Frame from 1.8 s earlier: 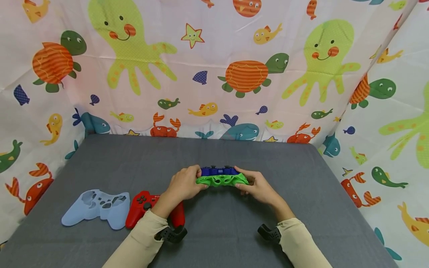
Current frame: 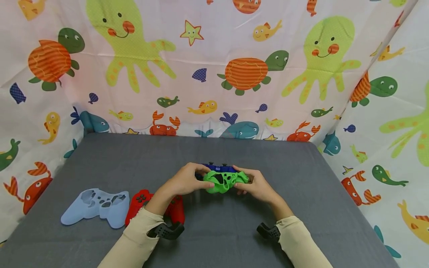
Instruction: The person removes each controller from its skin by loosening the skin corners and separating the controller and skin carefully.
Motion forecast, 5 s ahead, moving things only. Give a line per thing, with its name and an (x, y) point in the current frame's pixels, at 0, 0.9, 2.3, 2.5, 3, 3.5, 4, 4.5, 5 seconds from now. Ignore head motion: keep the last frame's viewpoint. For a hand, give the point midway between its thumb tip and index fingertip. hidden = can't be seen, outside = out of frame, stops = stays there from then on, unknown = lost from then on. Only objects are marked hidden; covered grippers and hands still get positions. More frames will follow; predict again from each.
dark blue game controller: (218, 168) (217, 166) (218, 164) (217, 164) (219, 164) (219, 162) (219, 161) (214, 153) (198, 152)
green silicone controller skin: (225, 180) (226, 177) (228, 178) (228, 179) (229, 180) (229, 180) (229, 179) (236, 181) (234, 183)
left hand: (214, 176) (205, 163) (205, 164) (205, 164) (206, 165) (206, 163) (206, 161) (200, 154) (184, 147)
right hand: (234, 175) (235, 175) (241, 177) (241, 178) (242, 179) stops

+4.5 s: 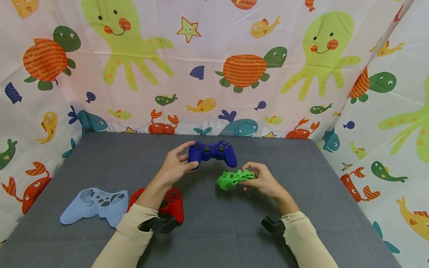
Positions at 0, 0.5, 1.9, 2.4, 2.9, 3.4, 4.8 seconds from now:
dark blue game controller: (212, 151) (196, 150) (190, 153) (194, 160) (193, 161) (193, 162) (189, 166)
left hand: (198, 152) (182, 145) (175, 148) (181, 153) (179, 156) (181, 158) (215, 170)

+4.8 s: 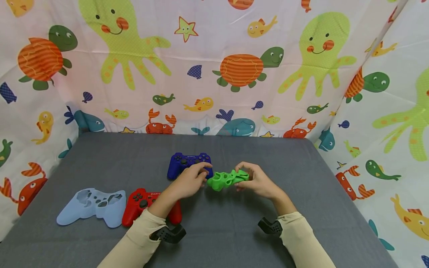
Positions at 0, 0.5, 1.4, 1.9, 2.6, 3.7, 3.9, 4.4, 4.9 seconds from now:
green silicone controller skin: (227, 179) (227, 176) (222, 166) (218, 174) (221, 166) (220, 162) (219, 164) (219, 157) (219, 165)
left hand: (213, 169) (216, 170) (208, 166) (209, 167) (211, 163) (205, 159) (204, 158) (198, 160) (201, 161)
right hand: (236, 179) (235, 176) (241, 161) (236, 173) (230, 168) (242, 162) (241, 160) (243, 162) (239, 165)

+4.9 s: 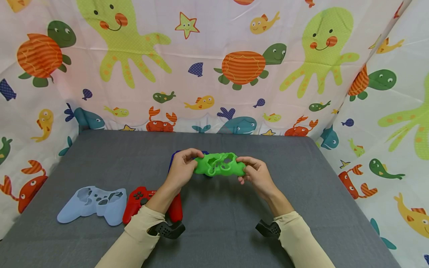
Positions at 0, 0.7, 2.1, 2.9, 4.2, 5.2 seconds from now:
green silicone controller skin: (220, 164) (221, 159) (224, 159) (225, 157) (225, 157) (225, 171)
left hand: (202, 160) (206, 154) (209, 155) (207, 148) (210, 148) (210, 167)
right hand: (240, 163) (244, 159) (244, 155) (246, 152) (247, 153) (245, 167)

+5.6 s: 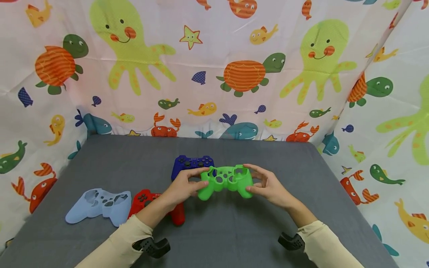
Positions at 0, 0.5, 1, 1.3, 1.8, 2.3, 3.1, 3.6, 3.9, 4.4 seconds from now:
green silicone controller skin: (226, 179) (227, 185) (235, 190) (241, 192) (256, 192) (269, 192) (288, 197) (296, 200) (300, 202) (301, 204)
left hand: (211, 175) (213, 180) (221, 186) (227, 188) (242, 190) (256, 190) (276, 193) (284, 196) (287, 198) (288, 202)
right hand: (245, 176) (247, 182) (254, 185) (260, 187) (273, 187) (285, 188) (305, 192) (311, 192) (314, 194) (314, 197)

